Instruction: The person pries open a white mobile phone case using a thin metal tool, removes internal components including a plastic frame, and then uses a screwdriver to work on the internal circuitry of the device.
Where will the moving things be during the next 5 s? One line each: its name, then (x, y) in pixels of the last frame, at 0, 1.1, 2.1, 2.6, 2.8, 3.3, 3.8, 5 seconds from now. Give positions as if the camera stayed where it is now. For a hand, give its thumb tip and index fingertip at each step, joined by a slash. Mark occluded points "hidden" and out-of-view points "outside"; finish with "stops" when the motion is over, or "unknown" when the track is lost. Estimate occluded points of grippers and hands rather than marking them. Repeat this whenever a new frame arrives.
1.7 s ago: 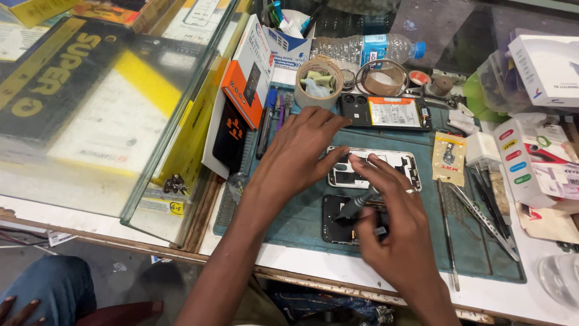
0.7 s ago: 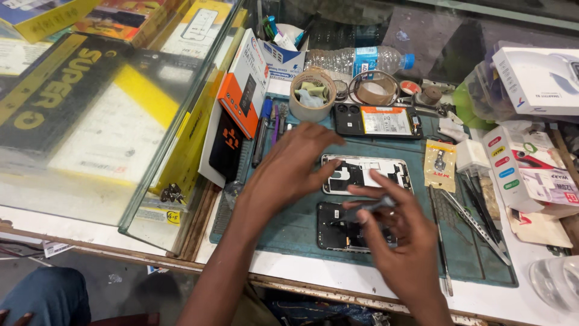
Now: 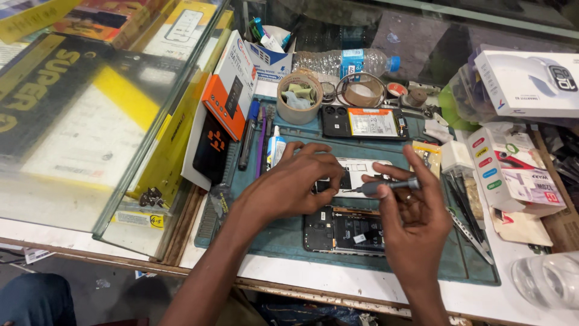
grey precision screwdriver: (385, 187) (332, 225) (325, 221) (329, 222) (321, 220) (322, 214) (323, 215) (394, 199)
left hand: (329, 199)/(330, 191) (324, 181)/(321, 144) (319, 207)/(325, 148) (317, 202)/(328, 150) (314, 207)/(328, 150) (311, 183)/(316, 134) (307, 160)/(310, 128) (333, 190)/(336, 186)
right hand: (384, 189)/(410, 146) (318, 231)/(321, 189) (298, 221)/(313, 186) (310, 232)/(305, 191) (322, 233)/(307, 186) (329, 225)/(309, 176) (326, 226)/(315, 182) (381, 202)/(410, 169)

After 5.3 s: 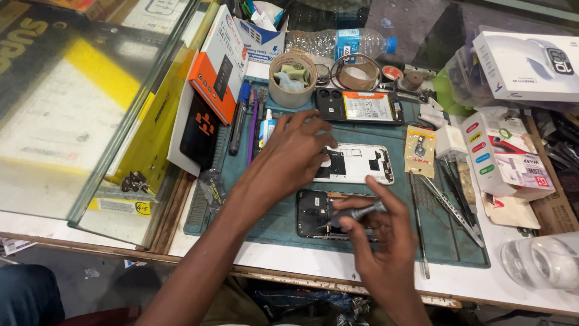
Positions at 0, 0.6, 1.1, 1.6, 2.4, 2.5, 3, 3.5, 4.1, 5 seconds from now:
grey precision screwdriver: (356, 214) (332, 215) (331, 216) (320, 219) (311, 212) (314, 211) (319, 213) (331, 209) (387, 171) (367, 221)
left hand: (322, 162)/(332, 146) (325, 162)/(325, 138) (325, 161)/(325, 135) (322, 158)/(321, 133) (317, 156)/(320, 135) (319, 156)/(322, 134) (315, 154)/(316, 131) (308, 144)/(314, 121) (329, 187)/(332, 176) (318, 163)/(339, 146)
right hand: (344, 217)/(369, 177) (324, 222)/(335, 182) (322, 223)/(331, 187) (312, 225)/(315, 190) (331, 223)/(303, 185) (324, 223)/(306, 186) (330, 219)/(316, 185) (325, 225)/(333, 177) (376, 175)/(404, 141) (356, 227)/(372, 189)

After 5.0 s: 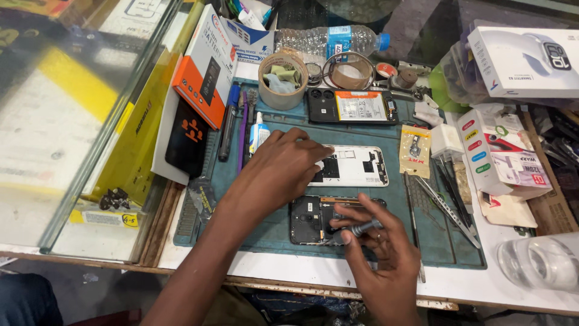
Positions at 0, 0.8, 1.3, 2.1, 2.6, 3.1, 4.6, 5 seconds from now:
grey precision screwdriver: (359, 229) (341, 235) (340, 231) (340, 227) (348, 227) (390, 211) (423, 196) (408, 188)
left hand: (308, 169)/(330, 150) (313, 174)/(327, 145) (314, 174)/(325, 147) (313, 175)/(324, 146) (313, 175)/(323, 143) (331, 221)/(332, 199) (321, 181)/(328, 148) (324, 179)/(330, 147)
right hand: (347, 235)/(364, 195) (332, 240)/(343, 205) (333, 243)/(333, 193) (337, 234)/(332, 190) (346, 240)/(341, 192) (379, 213)/(415, 172) (402, 195)/(433, 163) (393, 191)/(409, 143)

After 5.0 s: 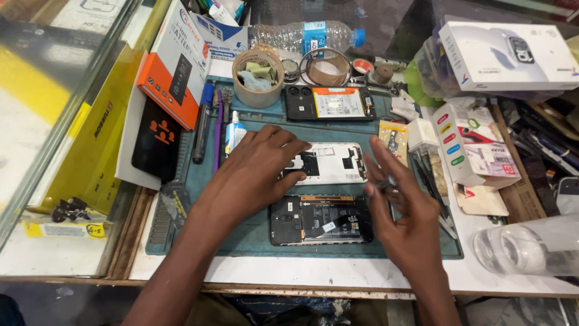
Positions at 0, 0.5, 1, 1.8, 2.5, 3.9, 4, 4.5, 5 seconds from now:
grey precision screwdriver: (384, 186) (380, 175) (389, 174) (378, 168) (407, 189) (393, 181) (386, 185) (402, 179) (402, 181)
left hand: (301, 180)/(306, 147) (296, 180)/(300, 146) (295, 176)/(300, 143) (314, 189)/(306, 172) (288, 168)/(311, 146) (302, 171)/(308, 148) stops
right hand: (370, 188)/(382, 140) (378, 192)/(375, 141) (399, 194)/(385, 141) (367, 171)/(381, 139) (401, 186)/(421, 157) (399, 196)/(393, 139) (396, 193)/(391, 140) (393, 190)/(395, 144) (394, 188)/(396, 145)

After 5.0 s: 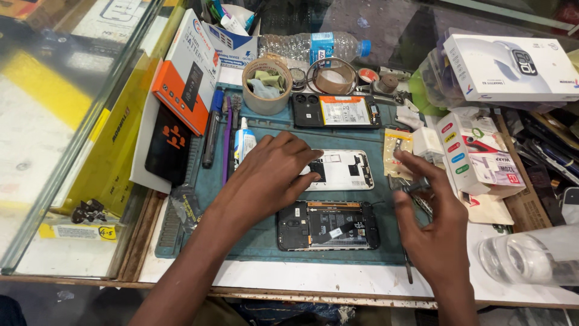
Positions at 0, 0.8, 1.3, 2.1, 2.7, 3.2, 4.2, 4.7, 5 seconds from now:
grey precision screwdriver: (412, 188) (415, 210) (406, 224) (396, 215) (404, 209) (409, 209) (399, 207) (426, 229) (421, 235)
left hand: (314, 179)/(319, 154) (311, 187)/(322, 185) (309, 172)/(319, 157) (321, 165)/(315, 161) (324, 166)/(317, 163) (325, 166)/(318, 163) (336, 203)/(334, 199) (318, 171)/(321, 166) (323, 174)/(319, 165)
right hand: (403, 195)/(406, 153) (409, 202)/(429, 180) (403, 217)/(419, 196) (392, 225)/(389, 171) (390, 217)/(388, 174) (403, 217)/(403, 172) (405, 205)/(425, 174) (431, 226)/(441, 203) (424, 233)/(431, 211)

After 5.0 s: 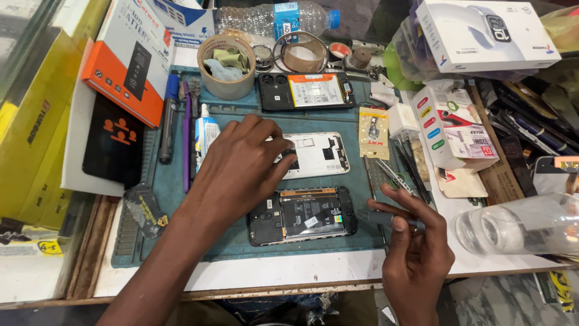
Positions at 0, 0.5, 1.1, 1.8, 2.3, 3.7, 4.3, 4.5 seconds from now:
grey precision screwdriver: (394, 220) (389, 217) (385, 205) (390, 202) (387, 204) (393, 201) (392, 208) (389, 209)
left hand: (289, 162)/(284, 152) (289, 162)/(282, 148) (289, 164)/(280, 152) (289, 165)/(282, 151) (287, 166)/(280, 150) (298, 183)/(293, 166) stops
right hand: (396, 217)/(403, 194) (385, 214)/(394, 184) (383, 219)/(382, 162) (390, 214)/(390, 160) (381, 217)/(388, 160) (381, 198)/(397, 161) (385, 207)/(401, 169) (381, 205)/(401, 162)

